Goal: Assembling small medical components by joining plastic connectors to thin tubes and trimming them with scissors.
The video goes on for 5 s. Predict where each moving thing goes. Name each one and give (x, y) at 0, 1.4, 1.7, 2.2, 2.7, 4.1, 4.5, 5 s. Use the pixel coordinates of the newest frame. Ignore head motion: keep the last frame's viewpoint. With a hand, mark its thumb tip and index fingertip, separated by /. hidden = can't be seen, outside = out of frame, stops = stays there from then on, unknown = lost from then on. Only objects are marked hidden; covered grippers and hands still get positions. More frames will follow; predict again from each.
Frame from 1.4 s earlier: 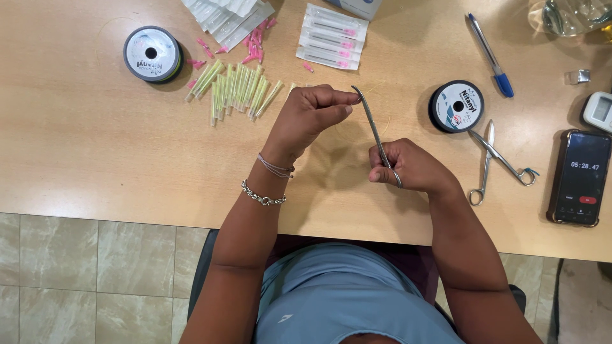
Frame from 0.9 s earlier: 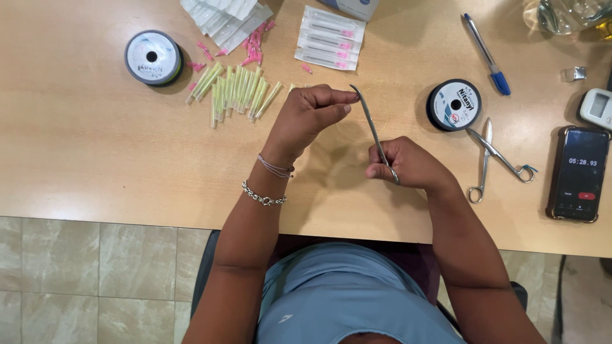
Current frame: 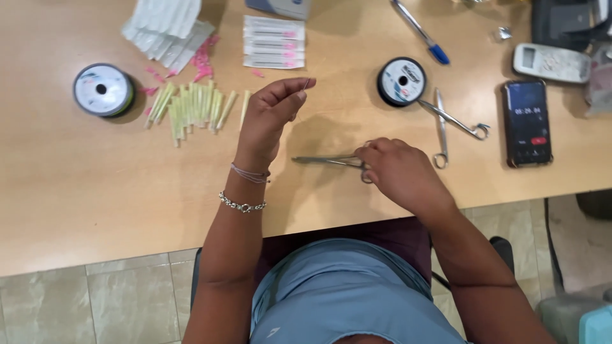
thin needle with yellow thread: (304, 92) (336, 104) (332, 100) (336, 108) (312, 87) (315, 91) (330, 92) (322, 91)
left hand: (306, 95)/(311, 77) (335, 111)/(337, 103) (335, 109)/(337, 90) (336, 119)/(338, 107) (317, 95)/(313, 72) (319, 101)/(317, 75) (328, 104)/(329, 86) (326, 108)/(327, 82)
right hand: (367, 179)/(363, 157) (360, 73)/(365, 61) (343, 85)/(339, 78) (340, 87)/(341, 90) (325, 107)/(329, 108) (332, 100)/(338, 104) (341, 96)/(343, 98) (338, 94)/(338, 99)

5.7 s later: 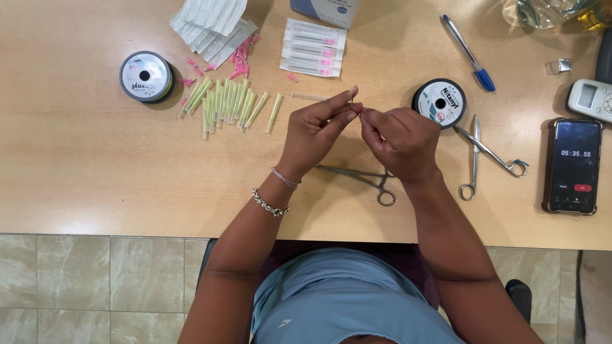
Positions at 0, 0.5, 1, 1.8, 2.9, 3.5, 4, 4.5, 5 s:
thin needle with yellow thread: (352, 103) (360, 104) (361, 109) (357, 137) (362, 117) (361, 124) (362, 122) (359, 122) (355, 126)
left hand: (353, 114)/(352, 89) (354, 114)/(358, 96) (354, 120)/(358, 108) (356, 146)/(362, 126) (355, 117)/(357, 113) (356, 122)/(358, 122) (355, 121)/(358, 119) (357, 121)/(357, 119) (353, 124)/(352, 126)
right hand: (369, 112)/(369, 119) (369, 115)/(368, 120) (372, 109)/(372, 107) (359, 136)/(361, 135) (369, 113)/(371, 113) (355, 125)/(351, 108) (357, 131)/(354, 108) (359, 123)/(356, 114) (356, 120)/(357, 119)

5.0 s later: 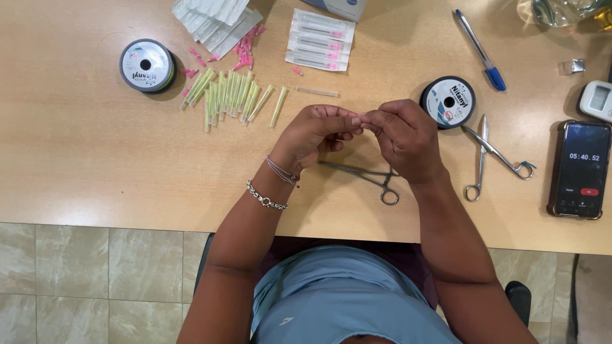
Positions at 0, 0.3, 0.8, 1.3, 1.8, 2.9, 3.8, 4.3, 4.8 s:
thin needle with yellow thread: (362, 122) (370, 118) (372, 115) (372, 115) (369, 116) (374, 112) (366, 119) (363, 124) (364, 125)
clear plastic needle cap: (318, 92) (318, 92) (338, 103) (361, 115) (362, 118) (368, 113) (365, 120) (362, 124) (363, 125)
left hand: (361, 121)/(359, 122) (349, 102)/(349, 101) (330, 99)/(329, 95) (358, 114)/(368, 108) (360, 116)/(367, 112) (354, 115)/(366, 105) (359, 125)/(361, 122) (358, 124)/(361, 122) (363, 127)/(364, 126)
right hand: (364, 116)/(365, 116) (372, 110)/(376, 111) (378, 107)/(380, 110) (379, 107)/(381, 109) (373, 111)/(375, 111) (375, 116)/(380, 95) (365, 125)/(367, 109) (362, 126)/(362, 116) (362, 127)/(363, 121)

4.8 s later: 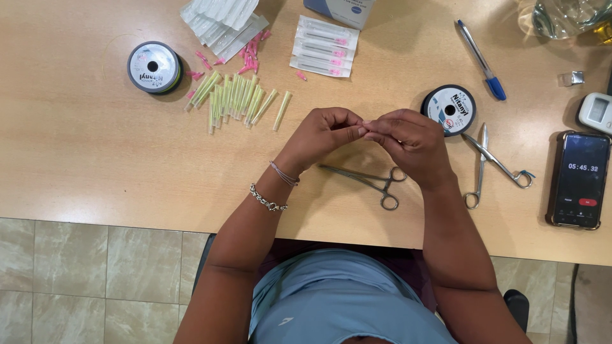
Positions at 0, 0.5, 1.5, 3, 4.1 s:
thin needle with yellow thread: (366, 129) (368, 129) (369, 122) (367, 126) (332, 143)
clear plastic needle cap: (365, 129) (367, 129) (367, 123) (366, 126) (331, 143)
left hand: (366, 131)/(367, 130) (361, 132)/(363, 131) (365, 127)/(371, 119) (362, 127)/(371, 116) (292, 122)/(289, 112)
right hand: (365, 130)/(366, 124) (369, 128)/(371, 123) (372, 128)/(376, 118) (371, 120)/(373, 119) (347, 135)/(344, 129)

